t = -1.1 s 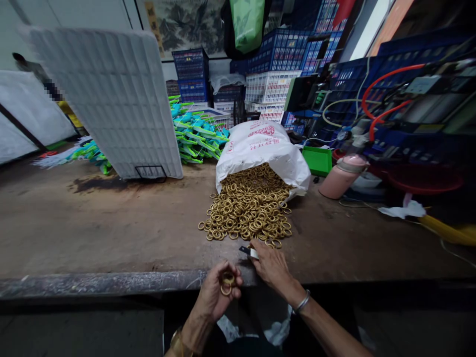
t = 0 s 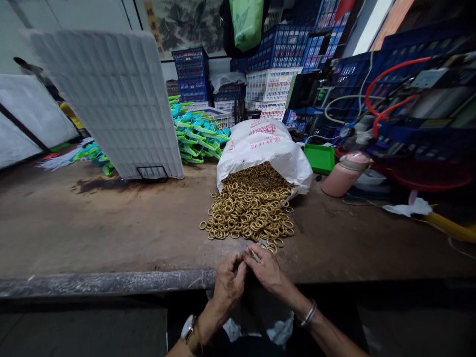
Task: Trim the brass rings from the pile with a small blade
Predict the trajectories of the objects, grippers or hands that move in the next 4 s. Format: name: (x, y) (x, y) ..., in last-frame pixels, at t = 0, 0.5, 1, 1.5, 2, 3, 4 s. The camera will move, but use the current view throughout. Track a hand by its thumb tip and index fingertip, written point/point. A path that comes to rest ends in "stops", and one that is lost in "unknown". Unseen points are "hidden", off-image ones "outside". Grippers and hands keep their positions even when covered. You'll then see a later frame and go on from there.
small blade with white-wrapped handle: (255, 256) (257, 246) (249, 264) (257, 246) (250, 250) (252, 248) (250, 264)
left hand: (244, 263)/(247, 266) (243, 257)/(242, 267) (244, 257)/(240, 263) (240, 258)/(240, 265) (237, 256)/(236, 266) (240, 260)/(241, 269) (240, 258)/(237, 268)
right hand: (245, 252)/(250, 261) (247, 248)/(251, 261) (257, 270)/(247, 265) (248, 250)/(246, 256) (240, 260)/(243, 269) (242, 254)/(246, 265) (257, 272)/(249, 271)

